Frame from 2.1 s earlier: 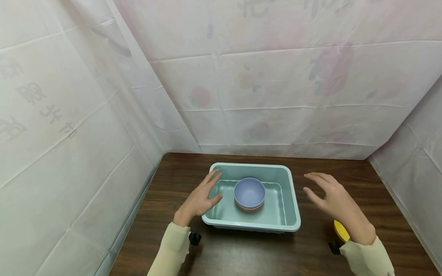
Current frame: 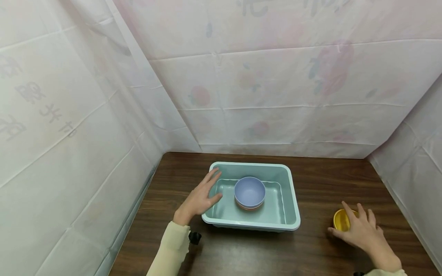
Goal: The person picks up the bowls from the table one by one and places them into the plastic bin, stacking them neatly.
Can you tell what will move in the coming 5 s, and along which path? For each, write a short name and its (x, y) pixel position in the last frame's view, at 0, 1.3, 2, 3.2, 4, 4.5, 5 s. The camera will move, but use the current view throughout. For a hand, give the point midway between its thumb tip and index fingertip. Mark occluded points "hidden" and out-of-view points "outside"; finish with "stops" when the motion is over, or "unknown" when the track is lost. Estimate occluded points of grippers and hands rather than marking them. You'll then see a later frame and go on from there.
yellow bowl: (352, 227) (349, 224) (343, 215) (326, 190) (307, 174) (294, 170) (277, 169)
right hand: (332, 215) (329, 215) (324, 207) (307, 186) (290, 171) (276, 169) (259, 170)

